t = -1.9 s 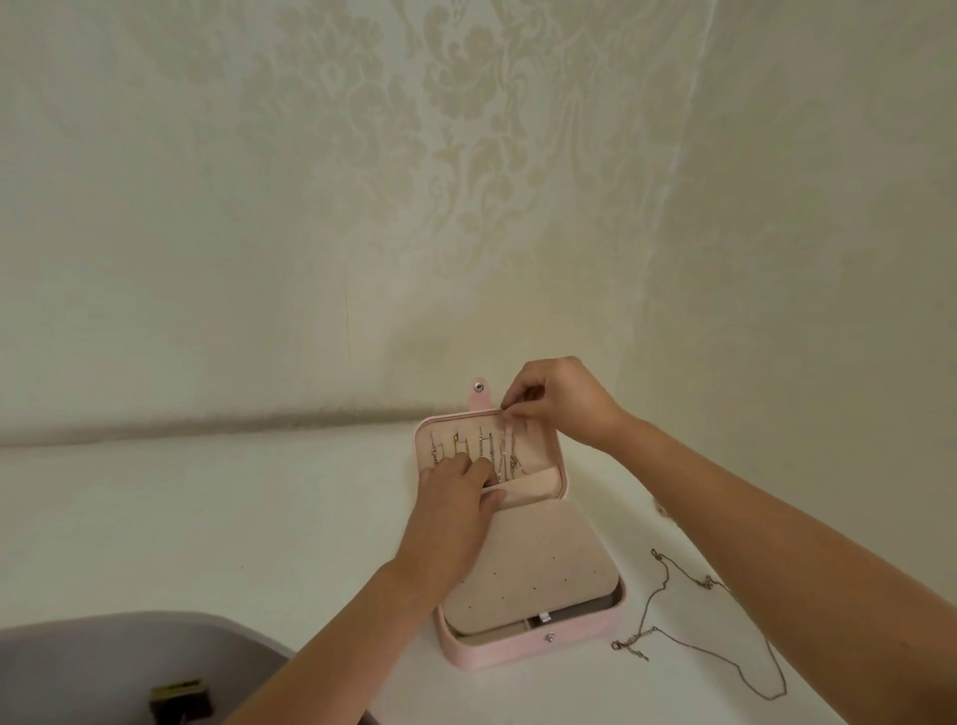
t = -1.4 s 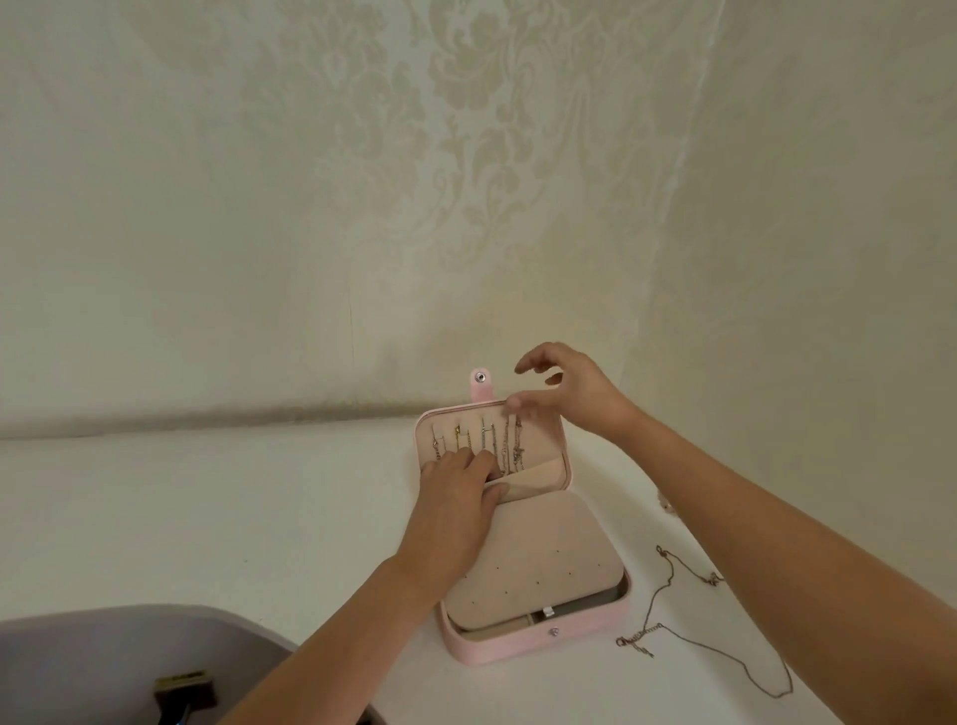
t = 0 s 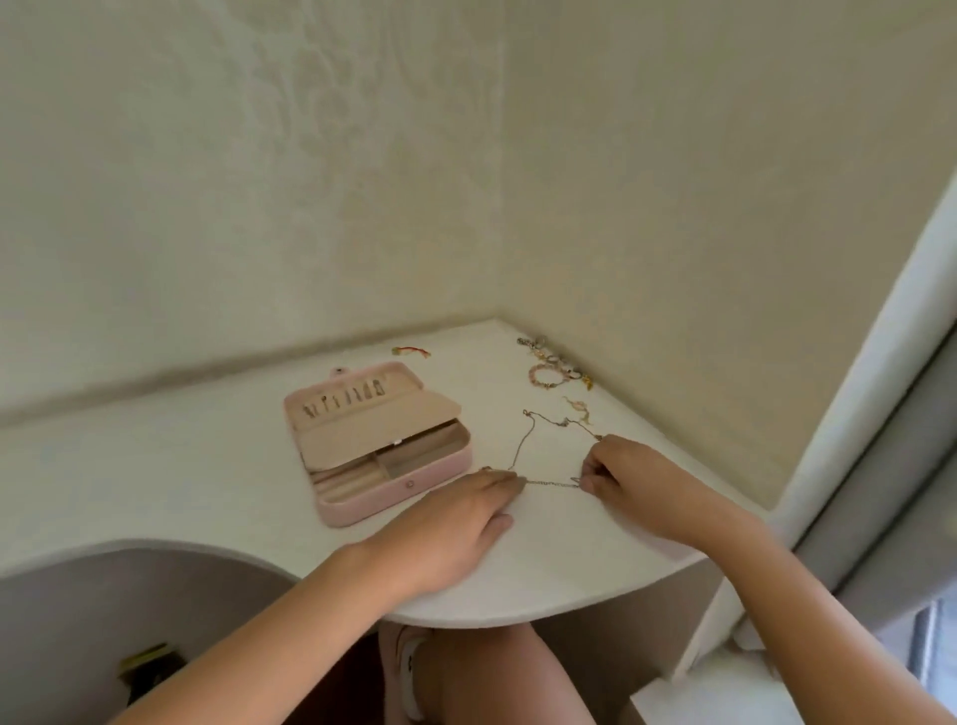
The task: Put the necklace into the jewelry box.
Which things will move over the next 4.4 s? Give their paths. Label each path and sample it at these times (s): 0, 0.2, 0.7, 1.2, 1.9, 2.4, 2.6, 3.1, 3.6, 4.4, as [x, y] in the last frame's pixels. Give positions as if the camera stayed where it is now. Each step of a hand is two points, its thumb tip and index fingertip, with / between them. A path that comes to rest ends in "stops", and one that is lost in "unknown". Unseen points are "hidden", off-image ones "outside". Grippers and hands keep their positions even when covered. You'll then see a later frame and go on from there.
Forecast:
thin chain necklace: [550, 441] [562, 439] [556, 432] [558, 440] [560, 457] [564, 460] [566, 466] [569, 489] [577, 503] [544, 494]
left hand: [517, 499]/[532, 457] [501, 521]/[517, 480] [485, 437]/[488, 428] [509, 454]/[513, 475] [534, 460]/[537, 476] [533, 476]/[524, 471] [528, 467]/[520, 462] [515, 443]/[514, 462] [526, 457]/[519, 493] [539, 448]/[537, 471]
right hand: [585, 472]/[590, 485] [615, 477]/[621, 488] [568, 476]/[572, 483] [592, 460]/[573, 462] [541, 501]/[550, 480] [543, 489]/[538, 462] [547, 476]/[534, 450] [531, 488]/[524, 477] [525, 489]/[507, 495] [541, 459]/[527, 459]

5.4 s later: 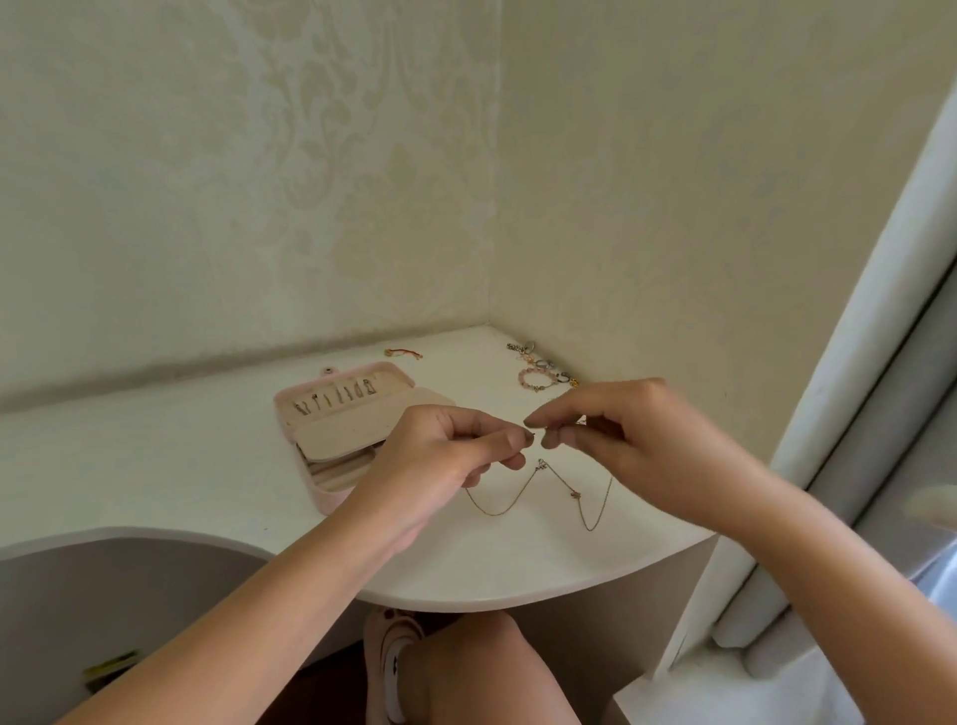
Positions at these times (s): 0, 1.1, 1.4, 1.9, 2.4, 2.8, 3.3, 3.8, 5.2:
pink jewelry box: [357, 433] [357, 433] [357, 433] [357, 433] [357, 433] [357, 433] [357, 433] [357, 433] [379, 427]
thin chain necklace: [543, 481] [516, 497] [519, 507] [515, 517] [516, 518] [517, 517] [502, 509] [464, 451] [389, 257]
left hand: [526, 432]/[534, 439] [507, 432]/[531, 430] [510, 415]/[523, 417] [498, 402]/[511, 408] [497, 395]/[502, 415] [497, 397]/[507, 408] [474, 369]/[478, 370] [418, 328]/[426, 338] [400, 379]/[364, 373]
right hand: [555, 429]/[521, 427] [527, 426]/[520, 425] [528, 418]/[532, 427] [510, 418]/[515, 423] [510, 420]/[515, 426] [506, 423]/[506, 425] [495, 391]/[499, 403] [457, 288]/[455, 304] [351, 160]/[351, 173]

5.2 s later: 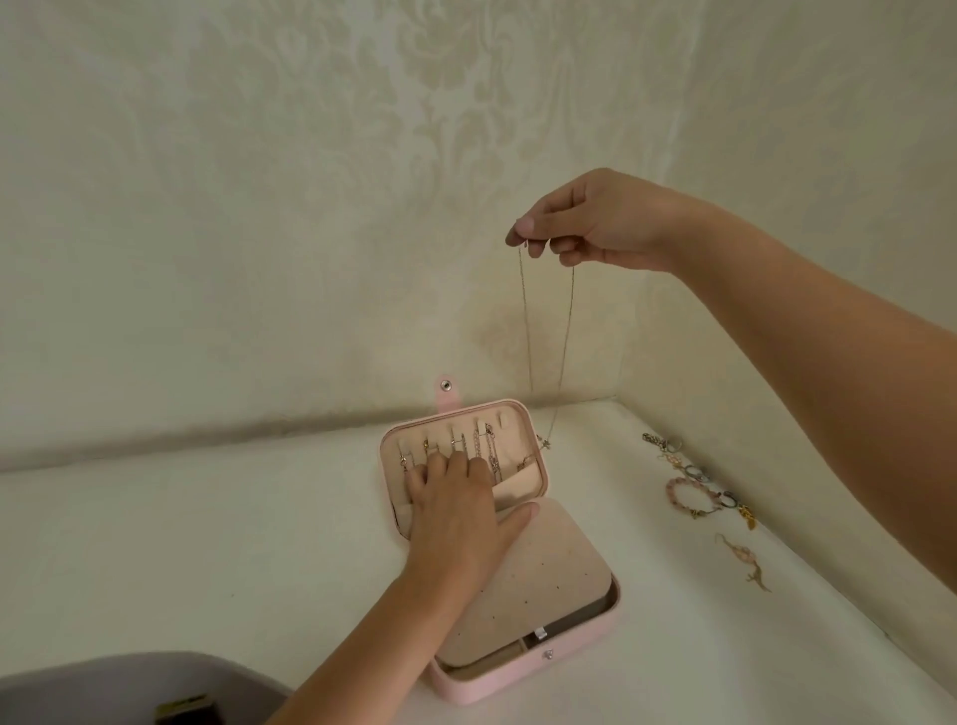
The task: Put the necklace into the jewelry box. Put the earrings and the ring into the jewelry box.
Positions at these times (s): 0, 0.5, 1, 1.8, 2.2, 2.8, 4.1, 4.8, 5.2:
pink jewelry box: [505, 556] [505, 555] [506, 555] [508, 554] [508, 555] [508, 556] [506, 577] [507, 562] [509, 561]
thin chain necklace: [546, 351] [517, 363] [512, 387] [515, 440] [515, 439] [512, 449] [537, 496] hidden hidden
left hand: [534, 494]/[486, 470] [538, 494]/[489, 471] [541, 491]/[491, 472] [506, 490]/[480, 482] [504, 506]/[482, 495] [501, 503]/[479, 491] [469, 485]/[497, 494] [449, 458]/[451, 456] [427, 461]/[439, 463]
right hand: [517, 233]/[514, 247] [516, 258]/[516, 254] [506, 308]/[506, 303] [499, 405]/[503, 409] [501, 410]/[503, 412] [497, 423]/[490, 403] [586, 603]/[553, 541] [676, 470]/[682, 466] [672, 443]/[668, 445]

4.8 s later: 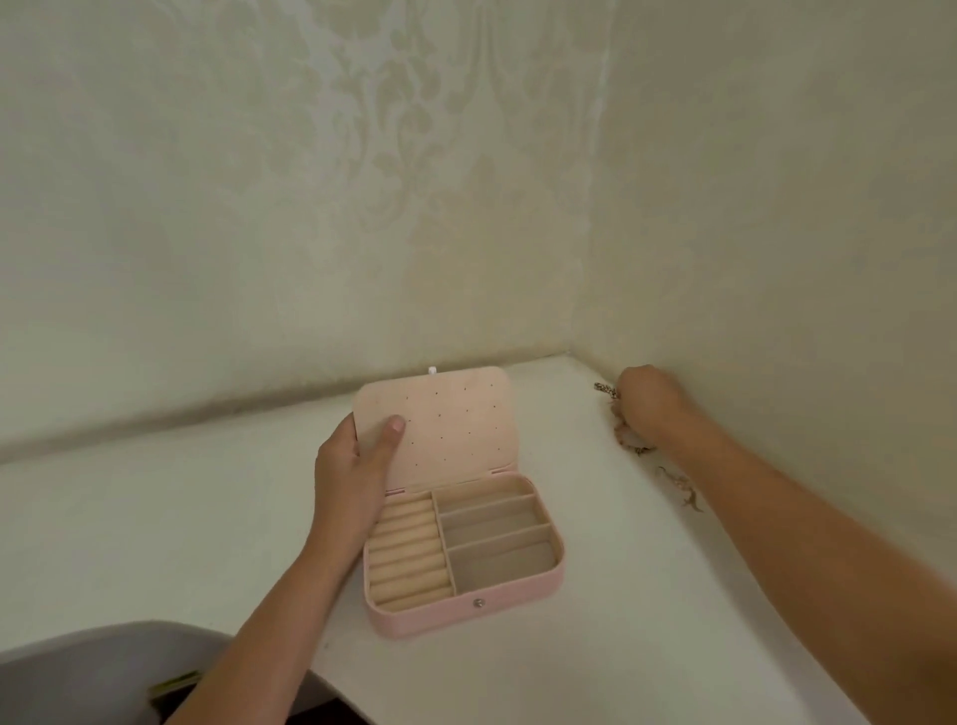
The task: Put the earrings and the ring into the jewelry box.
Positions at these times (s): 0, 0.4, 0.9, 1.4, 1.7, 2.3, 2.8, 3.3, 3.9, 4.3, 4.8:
pink flower dangle earring: hidden hidden [606, 398] [467, 397] [407, 440] [400, 453] [404, 453] [421, 455] [409, 459] [411, 464] [413, 471]
left hand: [395, 417]/[399, 416] [374, 422]/[388, 424] [374, 424]/[389, 422] [400, 418]/[371, 378] [394, 422]/[414, 421] [390, 429]/[416, 434] [400, 435]/[414, 429] [403, 438]/[398, 416] [403, 433]/[402, 410] [422, 429]/[422, 425] [416, 427]/[416, 441]
right hand: [623, 414]/[629, 409] [619, 389]/[616, 392] [595, 389]/[592, 388] [474, 386]/[472, 386] [423, 420]/[420, 427] [407, 433]/[403, 442] [415, 424]/[413, 424] [431, 429]/[430, 435] [418, 432]/[423, 441] [424, 435]/[421, 435] [640, 450]/[646, 442]

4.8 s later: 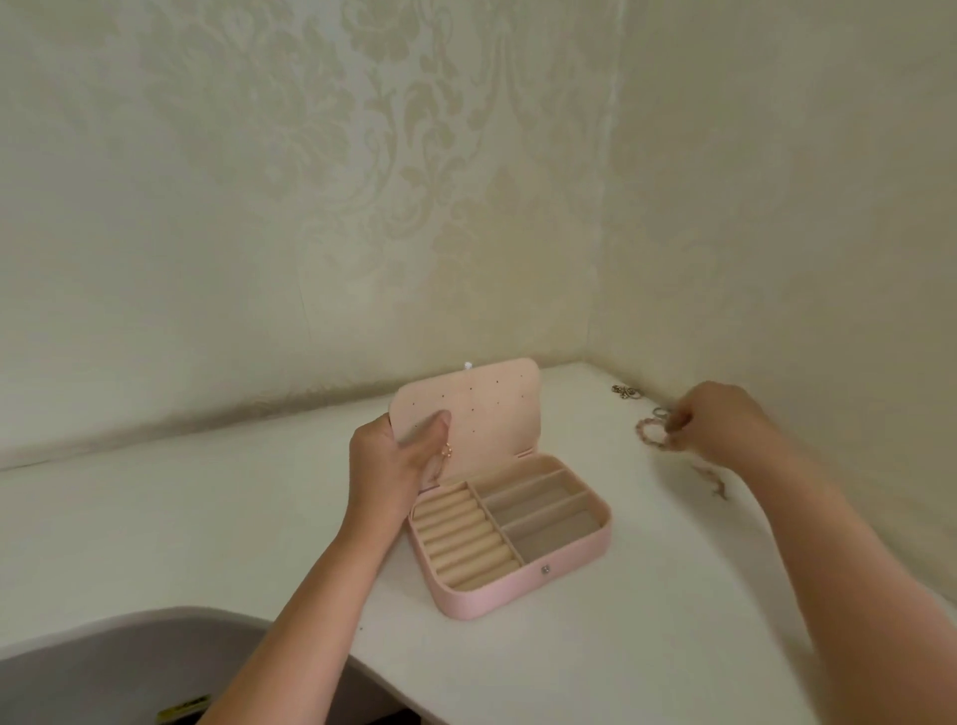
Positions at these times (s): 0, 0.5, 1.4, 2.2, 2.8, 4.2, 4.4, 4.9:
pink jewelry box: [493, 493] [499, 489] [507, 485] stops
pink flower dangle earring: [446, 451] [465, 448] stops
pink flower dangle earring: [712, 478] [707, 480] [492, 432] [492, 432] [491, 437] stops
gold dangle earring: [711, 444] [711, 444] [711, 444] [711, 444] [711, 444] hidden [682, 494] [682, 499]
dark silver open ring: [691, 432] [691, 432] [691, 432] [691, 432] [691, 432] [674, 453] stops
left hand: [444, 416]/[445, 429] [460, 399]/[455, 407] [454, 400]/[466, 405] [462, 399]/[469, 405] [464, 396]/[471, 410] [472, 406]/[472, 419] stops
right hand: [664, 443]/[669, 435] [686, 461]/[697, 465] [490, 413]/[492, 413] [493, 404]/[498, 411] [487, 409]/[491, 417] [680, 503]/[658, 448] [727, 492]/[688, 466] [683, 487]/[709, 493]

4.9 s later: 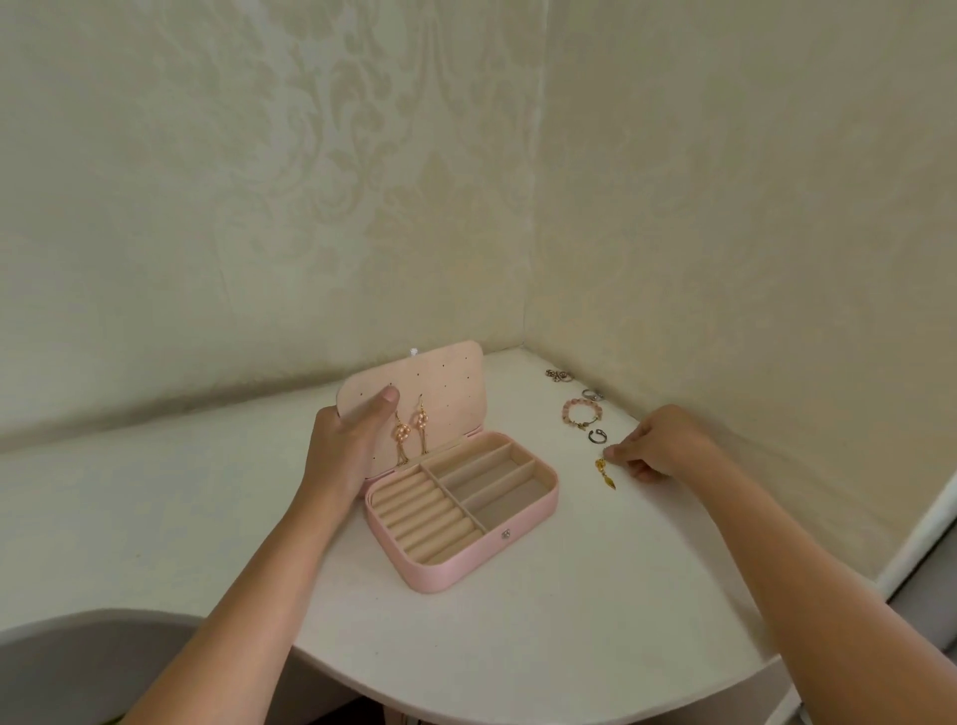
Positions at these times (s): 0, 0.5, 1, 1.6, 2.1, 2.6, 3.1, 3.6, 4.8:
gold dangle earring: [604, 472] [604, 472] [603, 470] [598, 480] [496, 406] [443, 397] [442, 399] [441, 414] [460, 425]
left hand: [400, 393]/[405, 404] [402, 390]/[407, 400] [401, 390]/[405, 403] [398, 389]/[408, 401] [396, 387]/[403, 400] [390, 384]/[401, 407] [383, 385]/[397, 405] [379, 385]/[396, 404] [415, 385]/[411, 415]
right hand: [605, 460]/[627, 463] [597, 446]/[619, 454] [581, 462]/[592, 451] [574, 459]/[568, 457] [493, 380]/[487, 361] [455, 378]/[454, 377] [458, 383]/[454, 386] [437, 391]/[445, 387] [452, 407]/[441, 397]

